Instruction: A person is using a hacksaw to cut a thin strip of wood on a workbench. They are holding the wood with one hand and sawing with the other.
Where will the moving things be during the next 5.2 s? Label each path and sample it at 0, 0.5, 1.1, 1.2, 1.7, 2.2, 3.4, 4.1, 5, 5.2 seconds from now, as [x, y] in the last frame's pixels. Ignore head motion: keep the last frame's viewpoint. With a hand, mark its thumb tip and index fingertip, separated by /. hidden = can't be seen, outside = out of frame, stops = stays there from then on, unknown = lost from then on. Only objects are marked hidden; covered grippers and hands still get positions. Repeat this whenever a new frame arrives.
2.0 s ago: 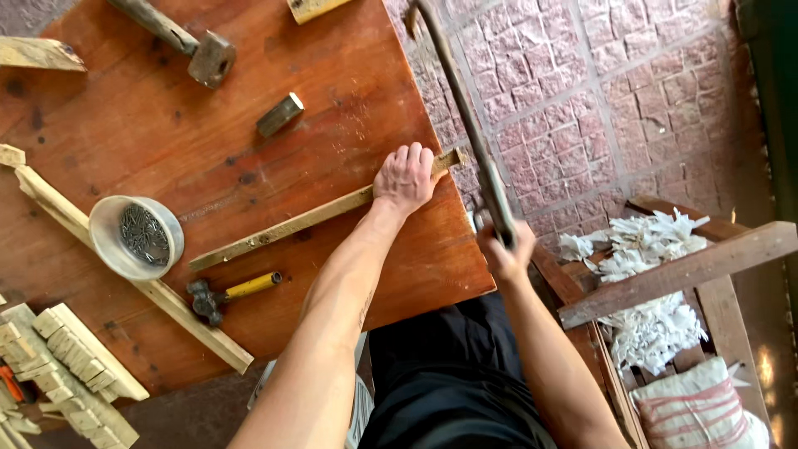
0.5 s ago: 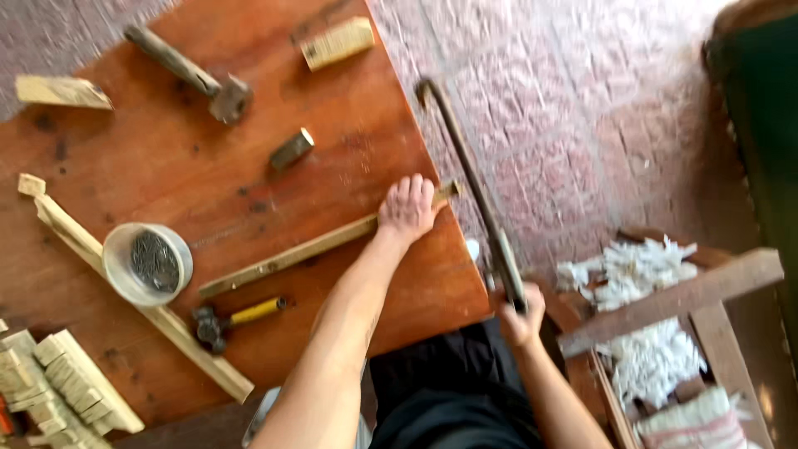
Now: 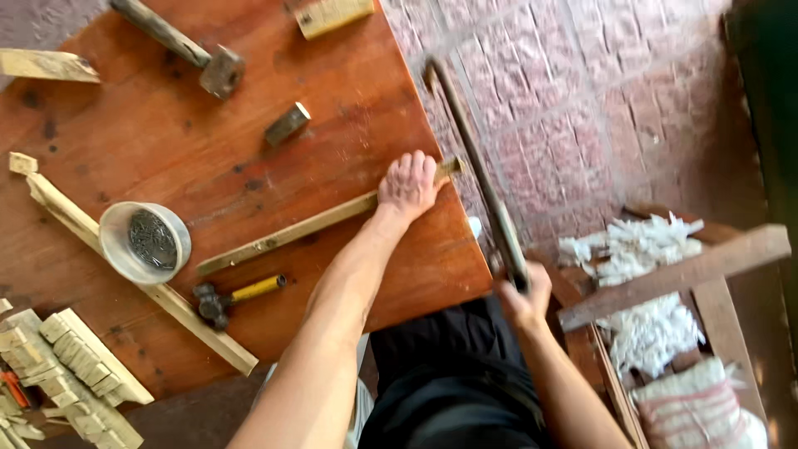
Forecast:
metal-framed hacksaw: [479, 171] [447, 100] [473, 164] [470, 149] [448, 98] [463, 130] [458, 130] [447, 122] [451, 111] [475, 167]
right hand: [495, 280]/[501, 288] [461, 208]/[468, 214] [498, 274]/[503, 282] [496, 257]/[502, 269] [463, 203]/[468, 211] [467, 234]/[472, 241] [471, 243]/[477, 253] [470, 233]/[475, 239] [464, 220]/[470, 228] [478, 276]/[491, 286]

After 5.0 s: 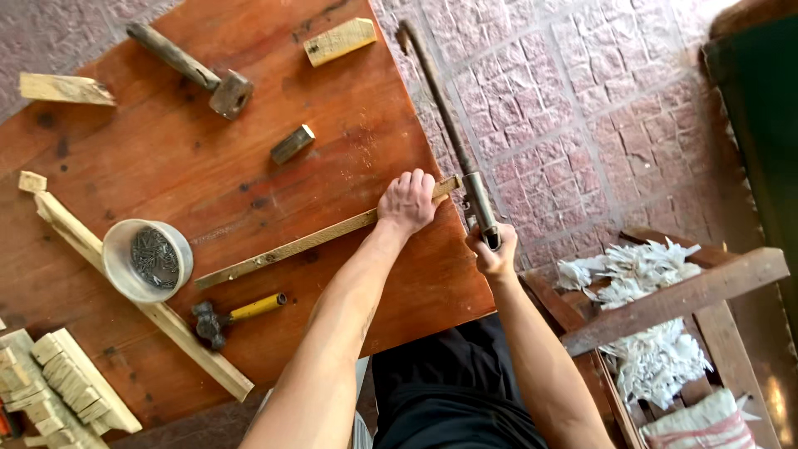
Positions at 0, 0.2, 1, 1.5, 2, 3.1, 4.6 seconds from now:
metal-framed hacksaw: [454, 135] [478, 187] [468, 145] [466, 160] [473, 161] [457, 150] [477, 197]
right hand: [468, 238]/[474, 246] [484, 293]/[496, 304] [473, 254]/[481, 263] [480, 267]/[482, 275] [484, 271]/[484, 280] [475, 258]/[482, 268] [491, 307]/[500, 317]

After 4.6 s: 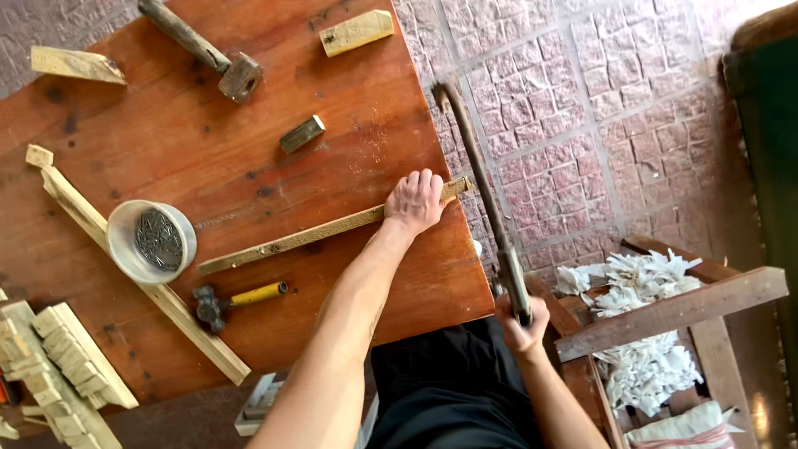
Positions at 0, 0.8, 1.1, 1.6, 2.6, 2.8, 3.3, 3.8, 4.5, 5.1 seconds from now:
metal-framed hacksaw: [486, 197] [461, 114] [477, 185] [462, 133] [464, 127] [462, 125] [469, 161] [466, 149] [478, 189] [471, 174]
left hand: [447, 195]/[432, 193] [454, 192]/[430, 189] [453, 191]/[429, 187] [452, 193]/[430, 190] [436, 196]/[416, 192] stops
right hand: [493, 308]/[501, 319] [467, 224]/[472, 233] [489, 298]/[495, 308] [474, 245]/[478, 252] [473, 239]/[478, 246] [472, 237]/[477, 243] [477, 270]/[484, 280] [475, 259]/[482, 266] [493, 299]/[501, 308] [488, 279]/[494, 289]

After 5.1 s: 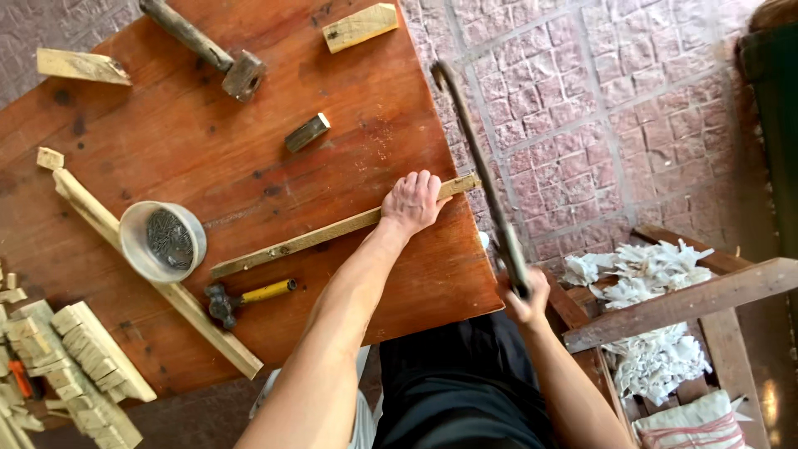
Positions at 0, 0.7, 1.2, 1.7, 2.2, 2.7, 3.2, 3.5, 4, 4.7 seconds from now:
metal-framed hacksaw: [484, 177] [478, 141] [474, 136] [472, 129] [475, 121] [487, 183] [498, 190] [482, 131] [492, 179] [482, 123]
right hand: [501, 282]/[507, 292] [491, 257]/[495, 265] [486, 247]/[490, 253] [481, 242]/[485, 248] [485, 232]/[487, 237] [497, 294]/[504, 300] [501, 298]/[509, 308] [487, 241]/[492, 251] [502, 282]/[508, 292] [486, 242]/[488, 252]

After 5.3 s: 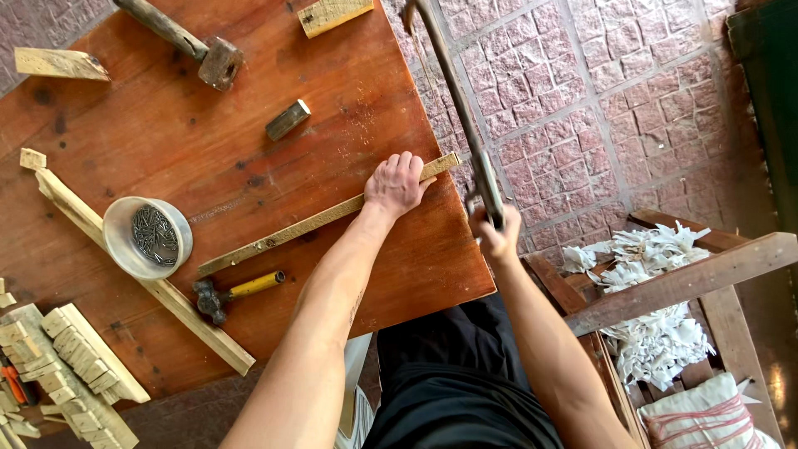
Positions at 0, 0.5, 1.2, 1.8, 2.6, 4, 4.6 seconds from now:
metal-framed hacksaw: [460, 106] [474, 113] [484, 154] [469, 115] [476, 146] [467, 124] [518, 157]
right hand: [473, 224]/[477, 233] [472, 222]/[478, 227] [486, 264]/[495, 270] [473, 229]/[479, 235] [478, 260]/[484, 266] [469, 235]/[474, 242] [516, 264]/[522, 271]

